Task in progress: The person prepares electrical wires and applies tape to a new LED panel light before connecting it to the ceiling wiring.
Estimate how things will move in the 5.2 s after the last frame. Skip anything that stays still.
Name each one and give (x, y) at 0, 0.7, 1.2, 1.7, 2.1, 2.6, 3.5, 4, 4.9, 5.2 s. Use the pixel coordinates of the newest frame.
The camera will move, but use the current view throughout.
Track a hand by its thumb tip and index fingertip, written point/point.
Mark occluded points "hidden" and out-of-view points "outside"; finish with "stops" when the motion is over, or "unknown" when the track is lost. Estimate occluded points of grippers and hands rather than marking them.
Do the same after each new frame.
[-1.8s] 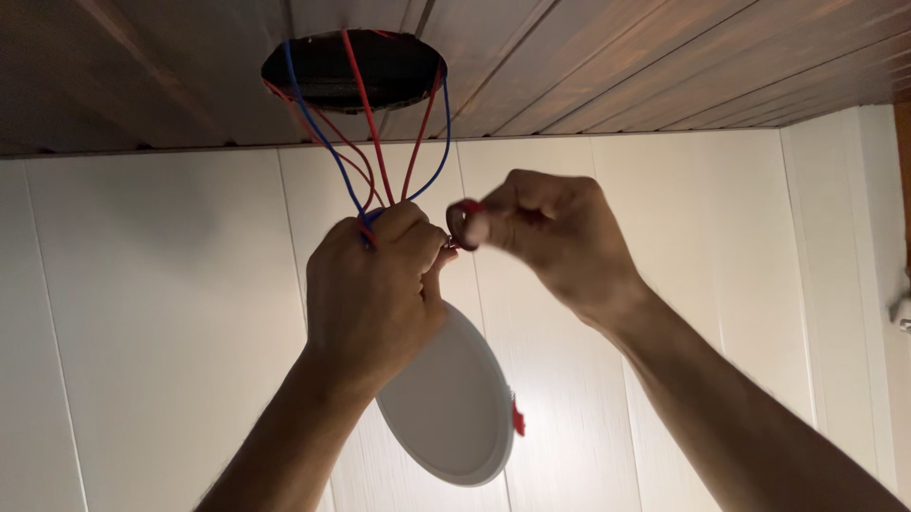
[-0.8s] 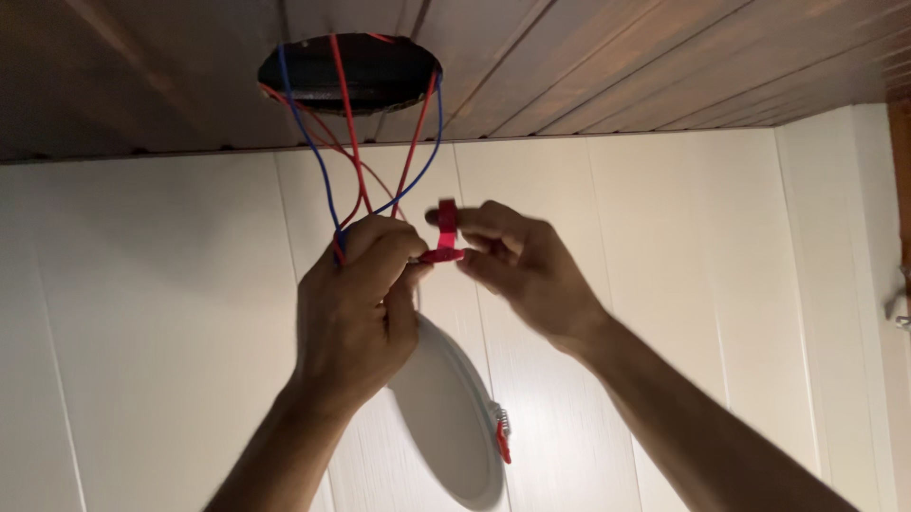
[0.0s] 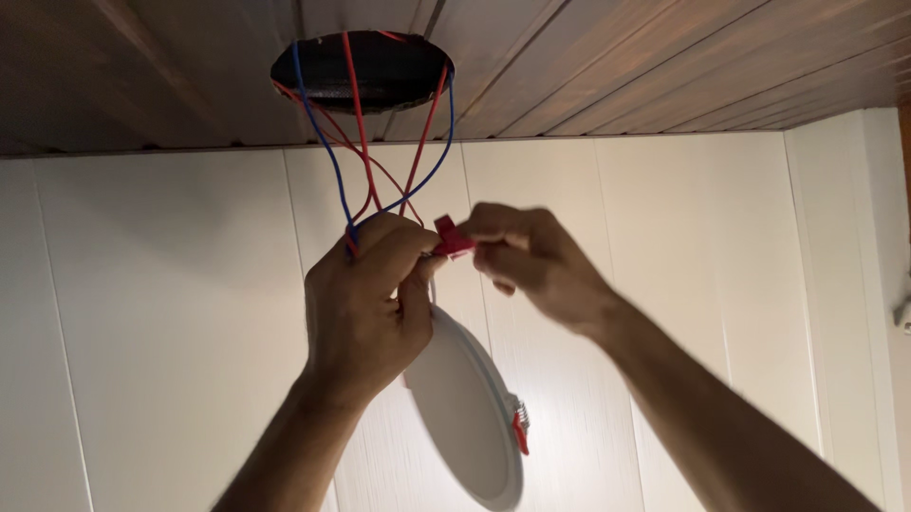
red electrical tape roll: (447, 232) (452, 204) (485, 202) (478, 188) (472, 260) (462, 278) (469, 295) (473, 291) (476, 222) (475, 224)
round white LED panel light: (464, 408) (458, 390) (454, 379) (489, 381) (462, 405) (454, 421) (466, 429) (465, 428) (459, 413) (483, 425)
bunch of red and blue wires: (374, 185) (392, 179) (396, 178) (392, 178) (384, 178) (376, 181) (400, 187) (400, 186) (394, 188) (393, 186)
left hand: (436, 247)/(436, 242) (458, 255)/(445, 257) (438, 261)/(440, 269) (450, 250)/(446, 253) (451, 252)/(458, 223) (447, 246)/(448, 246) (463, 258)/(458, 261) (459, 251)/(462, 259) (452, 250)/(465, 255) (454, 256)/(460, 250)
right hand: (475, 261)/(448, 258) (491, 209)/(465, 221) (506, 229)/(480, 232) (506, 244)/(468, 212) (483, 274)/(457, 275) (484, 271)/(482, 244) (482, 264)/(482, 251) (463, 323)/(478, 291) (499, 217)/(484, 239) (479, 264)/(469, 234)

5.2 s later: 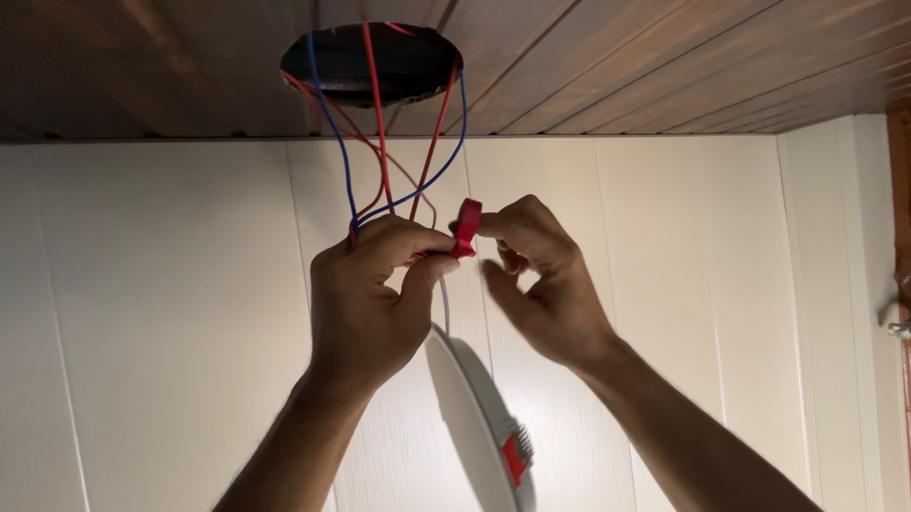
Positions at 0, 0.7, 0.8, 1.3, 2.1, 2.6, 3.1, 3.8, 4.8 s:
red electrical tape roll: (468, 222) (488, 223) (472, 213) (463, 289) (454, 296) (457, 306) (458, 321) (467, 317) (461, 295)
round white LED panel light: (478, 424) (469, 430) (462, 429) (477, 431) (452, 427) (453, 435) (443, 444) (452, 424) (425, 434)
bunch of red and blue wires: (386, 183) (389, 184) (384, 185) (381, 187) (387, 185) (382, 188) (392, 191) (396, 195) (363, 186)
left hand: (448, 254)/(454, 248) (448, 259)/(453, 255) (446, 257)/(451, 251) (448, 265)/(448, 264) (441, 276)/(444, 275) (455, 274)/(434, 273) (460, 292)/(444, 288) (455, 297)/(442, 264) (423, 265)/(420, 270)
right hand: (472, 263)/(462, 232) (523, 242)/(487, 240) (492, 252)/(467, 228) (457, 295)/(455, 296) (450, 310)/(452, 312) (466, 298)/(460, 277) (464, 282)/(458, 294) (461, 280)/(457, 292) (442, 277)/(441, 274)

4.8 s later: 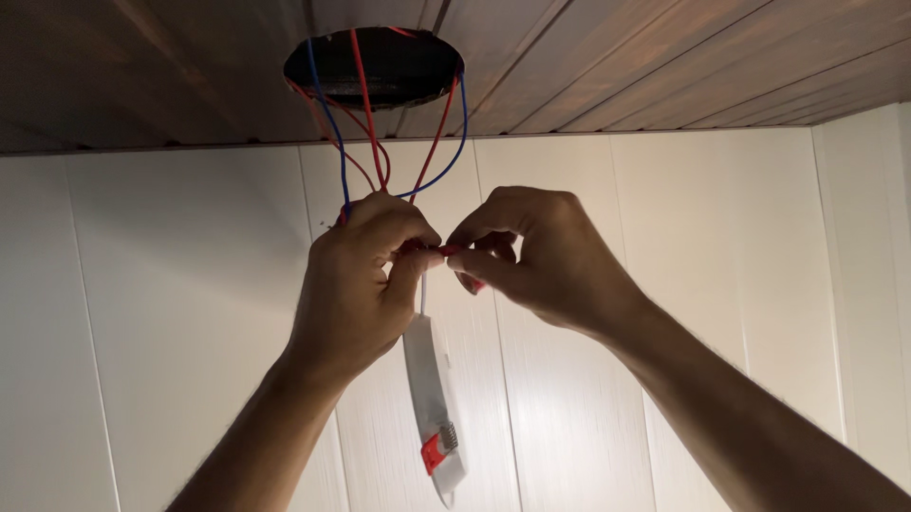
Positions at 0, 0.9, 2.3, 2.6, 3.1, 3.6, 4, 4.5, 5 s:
red electrical tape roll: (471, 276) (493, 274) (486, 212) (465, 208) (461, 205) (468, 247) (485, 225) (459, 224) (457, 253)
round white LED panel light: (433, 407) (456, 386) (458, 379) (459, 376) (468, 376) (446, 375) (458, 374) (451, 375) (429, 375)
left hand: (436, 246)/(433, 250) (455, 252)/(446, 242) (453, 235)/(441, 247) (456, 241)/(432, 261) (438, 225)/(437, 235) (440, 227)/(431, 239) (448, 238)/(429, 252) (437, 233)/(430, 246) (429, 239)/(425, 246)
right hand: (454, 258)/(453, 256) (477, 244)/(472, 250) (491, 209)/(483, 235) (473, 200)/(471, 222) (483, 207)/(466, 229) (474, 257)/(463, 250) (494, 212)/(491, 244) (464, 201)/(463, 236) (462, 277)/(453, 271)

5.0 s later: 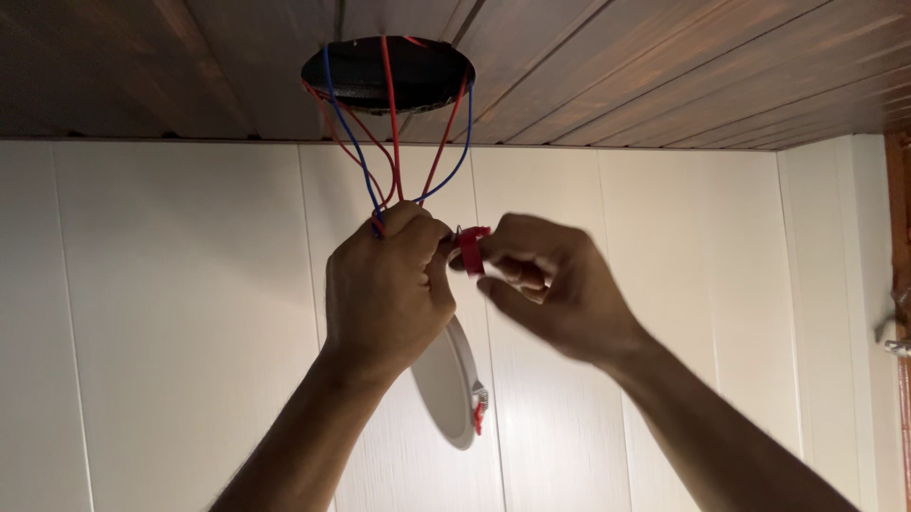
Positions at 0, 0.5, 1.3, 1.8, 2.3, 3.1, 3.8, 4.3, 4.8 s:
red electrical tape roll: (471, 256) (463, 225) (488, 269) (466, 255) hidden hidden hidden hidden hidden
round white LED panel light: (443, 375) (478, 370) (472, 375) (461, 383) (451, 380) (481, 385) (481, 412) (469, 405) (448, 408)
left hand: (443, 243)/(441, 249) (461, 246)/(453, 249) (441, 239)/(437, 249) (440, 237)/(433, 250) (450, 244)/(433, 259) (457, 250)/(445, 244) (466, 259)/(465, 252) (459, 256)/(455, 250) (442, 246)/(446, 254)
right hand: (476, 279)/(467, 273) (477, 201)/(489, 236) (496, 234)/(470, 245) (479, 250)/(460, 265) (474, 253)/(486, 257) (476, 253)/(461, 258) (470, 269)/(468, 256) (480, 257)/(455, 270) (464, 274)/(468, 293)

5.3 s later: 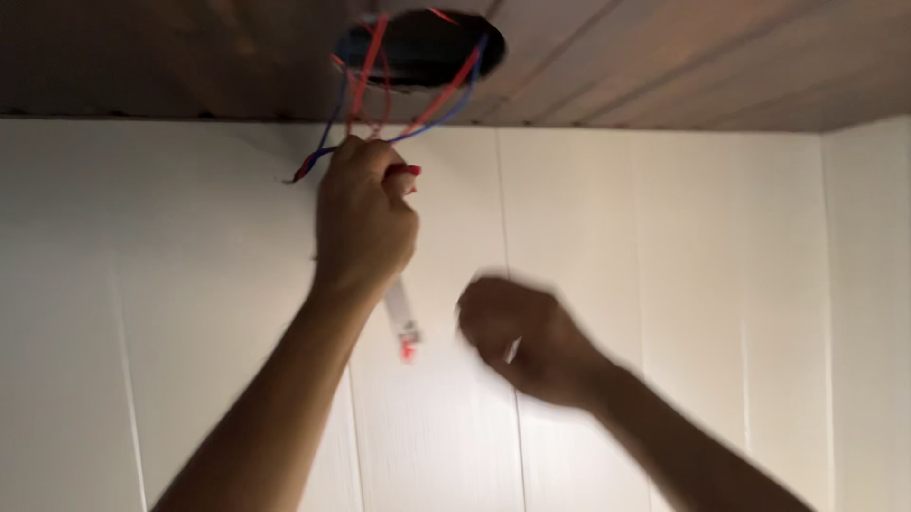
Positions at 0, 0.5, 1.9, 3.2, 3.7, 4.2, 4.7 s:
red electrical tape roll: (470, 313) (524, 287) hidden (483, 260) (497, 253) stops
round white LED panel light: (401, 313) (412, 360) (402, 384) (444, 376) (459, 364) (470, 361) (481, 357)
bunch of red and blue wires: (363, 114) (333, 142) (364, 151) (410, 173) (431, 174) (440, 179) (446, 172)
left hand: (394, 174)/(399, 186) (377, 207)/(384, 210) (404, 255)/(409, 206) (430, 235)/(430, 234) (431, 243)/(431, 236) (442, 255)/(437, 259) (440, 265)/(433, 268)
right hand: (485, 324)/(498, 343) (536, 274)/(498, 295) (419, 235)/(421, 230) (452, 239)/(454, 237) (463, 246)/(461, 244) stops

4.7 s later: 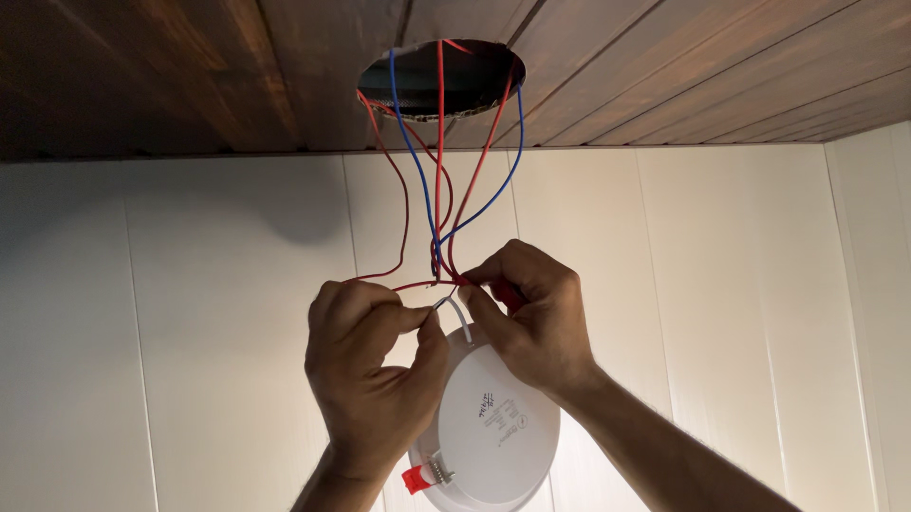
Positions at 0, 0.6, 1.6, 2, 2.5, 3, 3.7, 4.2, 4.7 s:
red electrical tape roll: (508, 294) (496, 333) (530, 300) (537, 293) (531, 306) (539, 308) (561, 288) (548, 266) (545, 264)
round white LED panel light: (484, 420) (476, 441) (492, 453) (504, 447) (474, 444) (468, 437) (480, 430) stops
bunch of red and blue wires: (440, 213) (440, 225) (439, 223) (448, 220) (448, 217) (425, 181) (412, 160) (427, 150) (433, 152)
left hand: (434, 317)/(422, 323) (437, 312)/(428, 317) (473, 311)/(462, 288) (465, 302)/(464, 299) (425, 280)/(419, 252) (456, 246)/(468, 250) (455, 252)/(473, 259) (465, 255)/(474, 269) (477, 283)/(474, 271)
right hand: (472, 289)/(472, 287) (458, 321)/(458, 293) (488, 294)/(482, 291) (497, 294)/(493, 294) (500, 296)/(490, 306) (497, 296)/(487, 294) (513, 272)/(508, 271) (505, 264)/(500, 263) (504, 269)/(498, 270)

